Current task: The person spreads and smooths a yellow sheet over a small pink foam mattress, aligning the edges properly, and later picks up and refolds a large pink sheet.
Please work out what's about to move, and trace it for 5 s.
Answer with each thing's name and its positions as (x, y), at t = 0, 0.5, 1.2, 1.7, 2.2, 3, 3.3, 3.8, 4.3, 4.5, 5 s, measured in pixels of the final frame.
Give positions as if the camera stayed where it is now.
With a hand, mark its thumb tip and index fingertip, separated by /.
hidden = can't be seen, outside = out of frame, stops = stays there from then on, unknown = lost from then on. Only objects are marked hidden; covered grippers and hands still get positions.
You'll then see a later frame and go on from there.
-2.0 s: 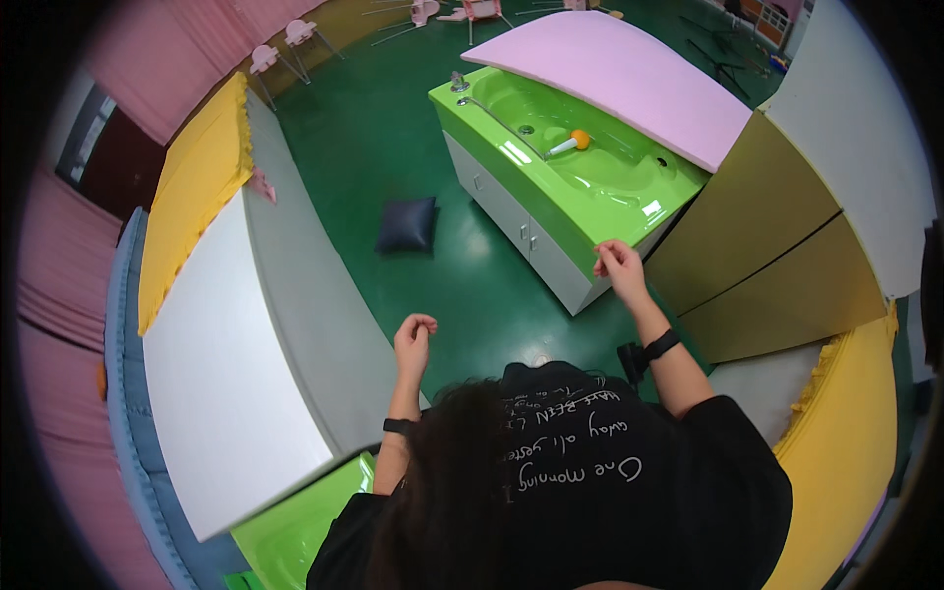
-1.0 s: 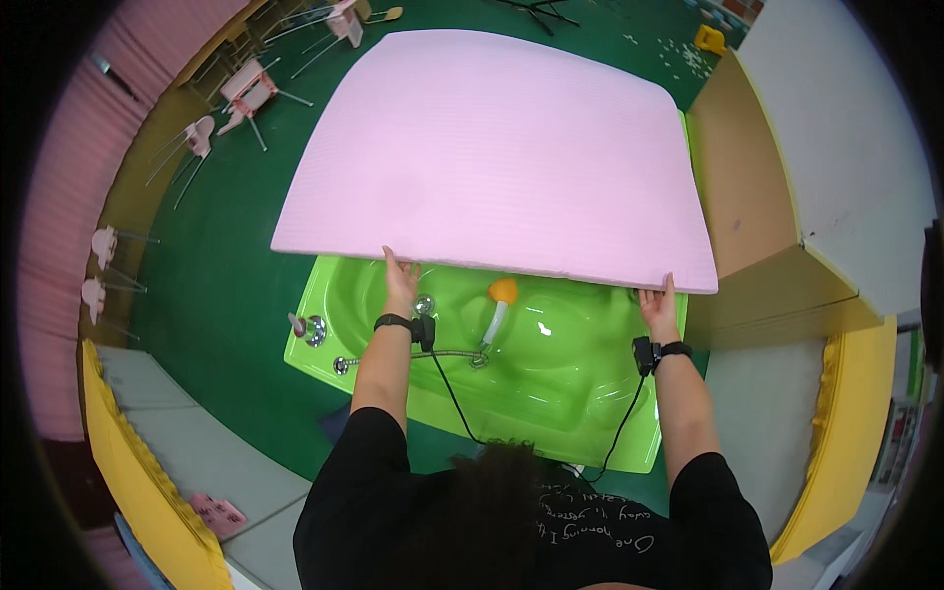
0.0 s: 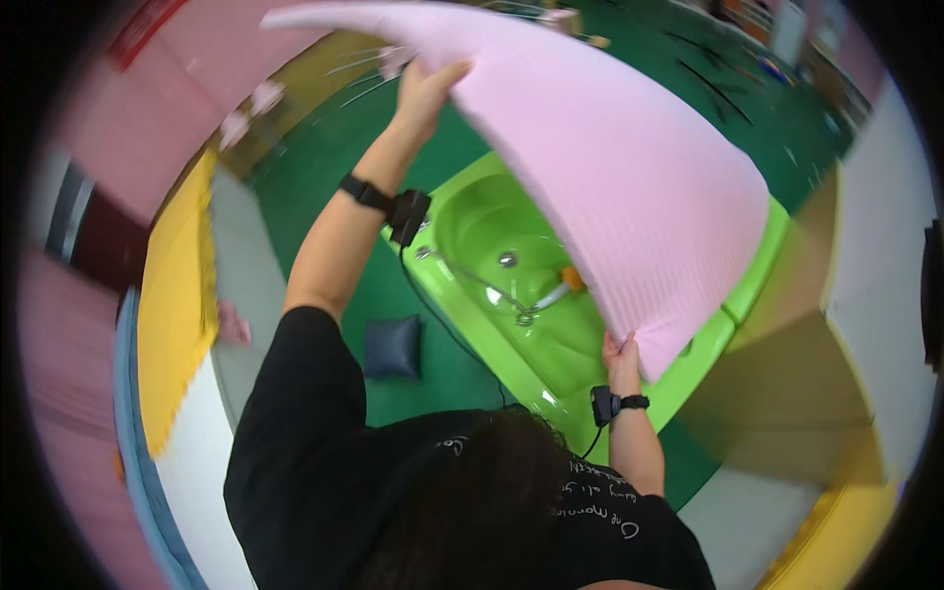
pink foam mattress: (627, 170) (366, 161) (299, 577) (317, 541) (237, 498) stops
left hand: (469, 65)/(464, 47) (102, 343)/(94, 317) outside (453, 568)/(455, 565) (502, 564)/(500, 558) (751, 536)/(749, 539) (749, 553)/(747, 557) outside outside outside (678, 585)/(678, 579)
right hand: (633, 330)/(620, 324) (548, 216)/(535, 211) (302, 336)/(302, 333) (280, 306)/(284, 299) (389, 417)/(394, 422) outside outside outside outside outside outside

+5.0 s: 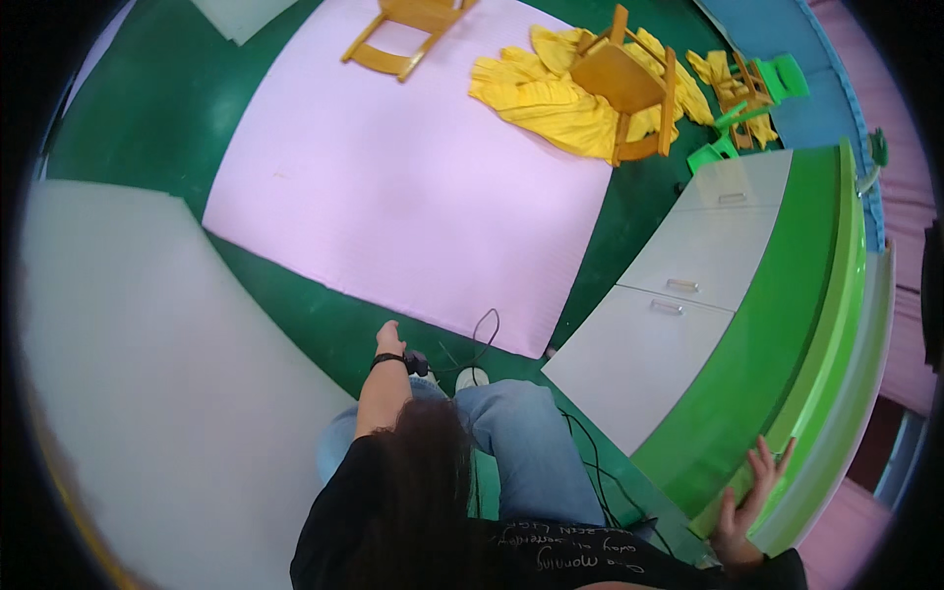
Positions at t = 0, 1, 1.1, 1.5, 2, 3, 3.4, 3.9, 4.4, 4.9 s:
pink foam mattress: (413, 170) (465, 131) (466, 123) (492, 65) outside outside outside outside outside outside
left hand: (394, 318)/(394, 322) (426, 204)/(425, 205) (432, 191)/(429, 193) (500, 53)/(476, 59) outside unknown
right hand: (737, 492)/(755, 454) (716, 486)/(744, 451) (711, 485)/(741, 447) (696, 460)/(734, 416) (849, 247)/(809, 218) unknown

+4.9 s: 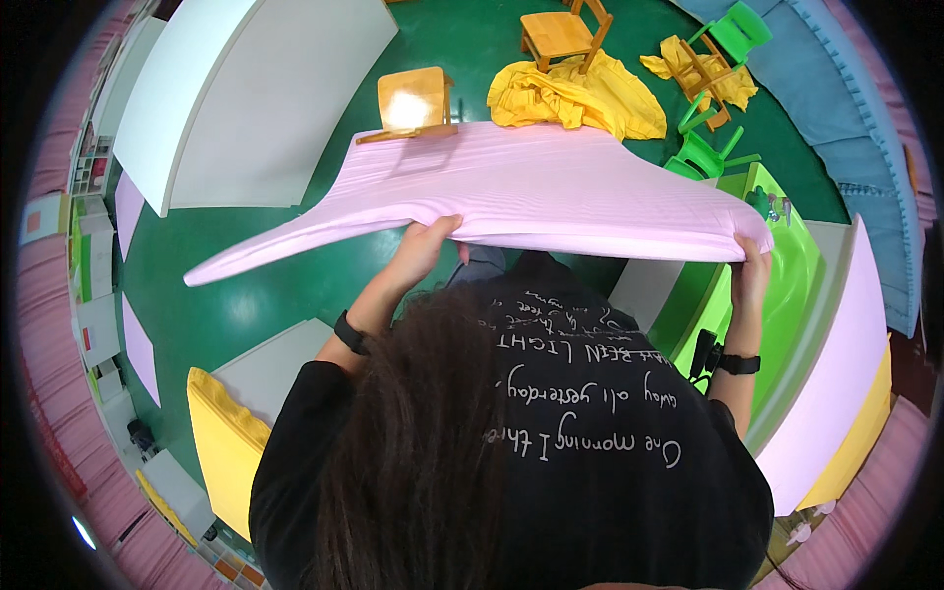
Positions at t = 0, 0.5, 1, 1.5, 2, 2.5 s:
pink foam mattress: (509, 184) (498, 208) (483, 213) (423, 262) (377, 295) (267, 385)
left hand: (457, 216)/(469, 243) (450, 250)/(464, 269) (448, 267)/(464, 276) (405, 339)/(428, 336) (389, 376)/(397, 368) (320, 399)/(324, 386)
right hand: (741, 234)/(742, 220) (733, 222)/(735, 205) (730, 218)/(727, 204) (638, 208)/(633, 189) (509, 204)/(508, 180) unknown

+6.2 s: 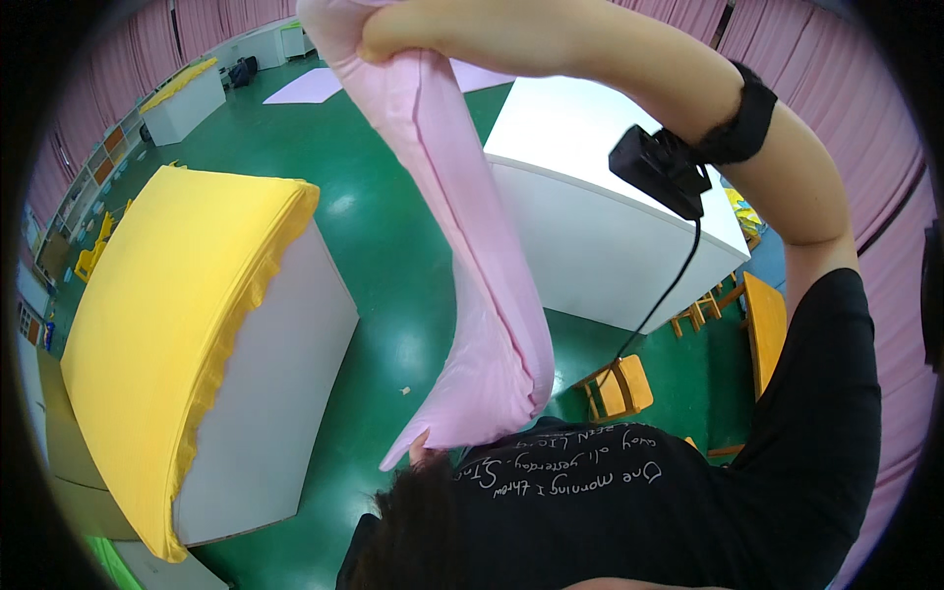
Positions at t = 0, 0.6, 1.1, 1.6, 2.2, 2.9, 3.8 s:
pink foam mattress: (472, 251) (570, 119) (634, 120) (660, 121) (635, 77) (632, 110) (622, 119)
left hand: (425, 426)/(433, 421) (366, 203)/(371, 192) (544, 119)/(526, 107) (558, 194)/(554, 199) (516, 166)/(512, 179) (482, 160)/(466, 165) (482, 162)/(462, 165)

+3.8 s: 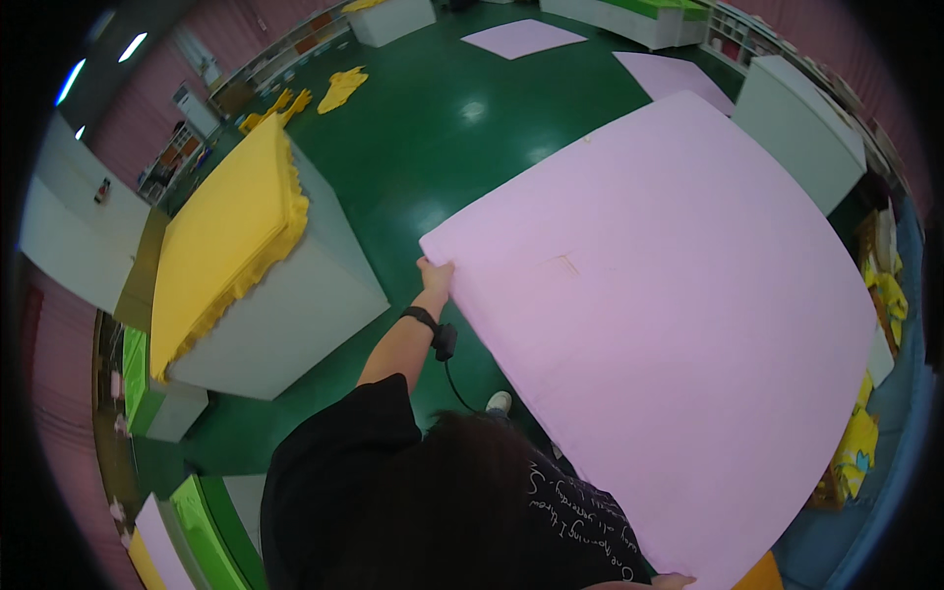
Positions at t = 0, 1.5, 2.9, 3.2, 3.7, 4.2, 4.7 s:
pink foam mattress: (671, 317) (291, 129) hidden hidden hidden hidden hidden
left hand: (453, 262)/(430, 255) (319, 501)/(321, 498) (199, 466)/(200, 464) (184, 475)/(186, 475) (167, 514)/(166, 516) (152, 495)/(151, 497) (148, 502)/(147, 506)
right hand: (695, 546)/(686, 563) (349, 317)/(357, 316) (181, 382)/(183, 382) (158, 398)/(160, 399) (153, 418)/(154, 418) (144, 426)/(145, 425) (138, 443)/(139, 443)

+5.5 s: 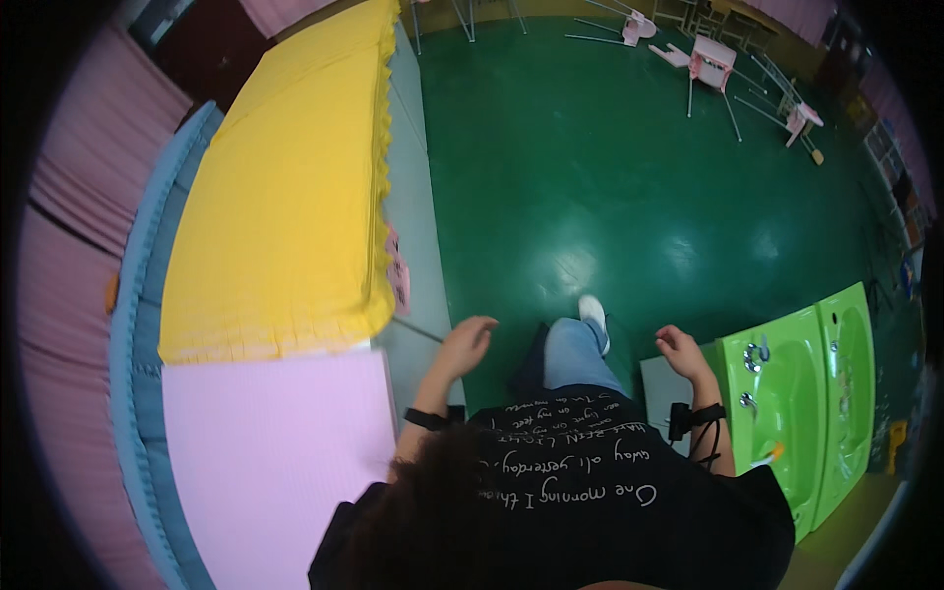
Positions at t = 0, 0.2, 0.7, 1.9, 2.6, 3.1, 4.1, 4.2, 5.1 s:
left hand: (489, 338)/(494, 326) (518, 284)/(524, 279) (487, 138)/(490, 137) (480, 38)/(481, 39) (420, 16)/(422, 14) (418, 1)/(419, 0) (382, 3)/(381, 5) (382, 3)/(381, 5) (358, 13)/(357, 15)
right hand: (659, 341)/(660, 336) (645, 276)/(646, 272) (606, 167)/(606, 167) (557, 36)/(558, 38) (506, 14)/(507, 15) outside outside/(413, 1) (412, 0)/(411, 2) (367, 16)/(367, 18)

